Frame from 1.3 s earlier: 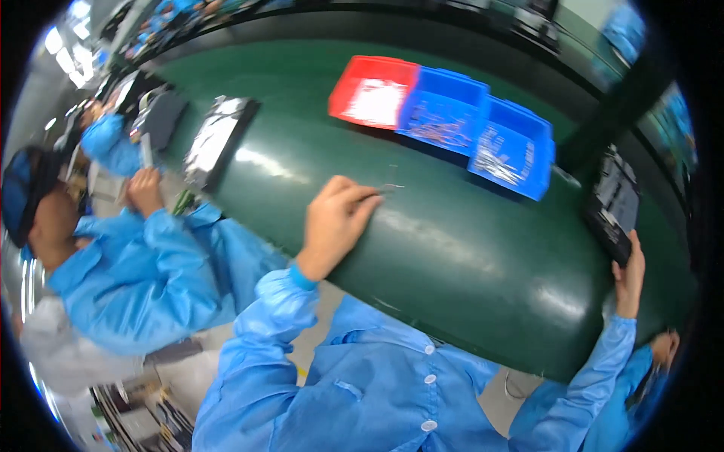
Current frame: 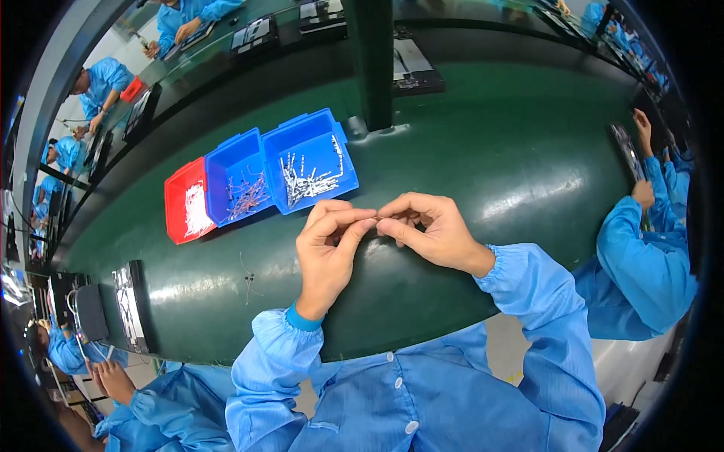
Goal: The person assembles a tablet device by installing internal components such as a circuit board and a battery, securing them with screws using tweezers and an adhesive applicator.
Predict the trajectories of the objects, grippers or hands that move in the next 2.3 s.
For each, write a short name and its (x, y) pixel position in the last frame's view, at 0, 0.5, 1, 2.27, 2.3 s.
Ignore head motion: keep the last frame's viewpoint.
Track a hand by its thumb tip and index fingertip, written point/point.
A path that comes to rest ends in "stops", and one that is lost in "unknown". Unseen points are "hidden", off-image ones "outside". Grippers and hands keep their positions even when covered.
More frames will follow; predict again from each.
left hand: (369, 222)/(369, 212) (370, 227)/(370, 215) (371, 227)/(374, 219) (358, 228)/(363, 223) (355, 228)/(359, 223)
right hand: (384, 230)/(379, 217) (390, 230)/(389, 225) (390, 230)/(389, 224) (400, 227)/(402, 222) (406, 223)/(407, 218)

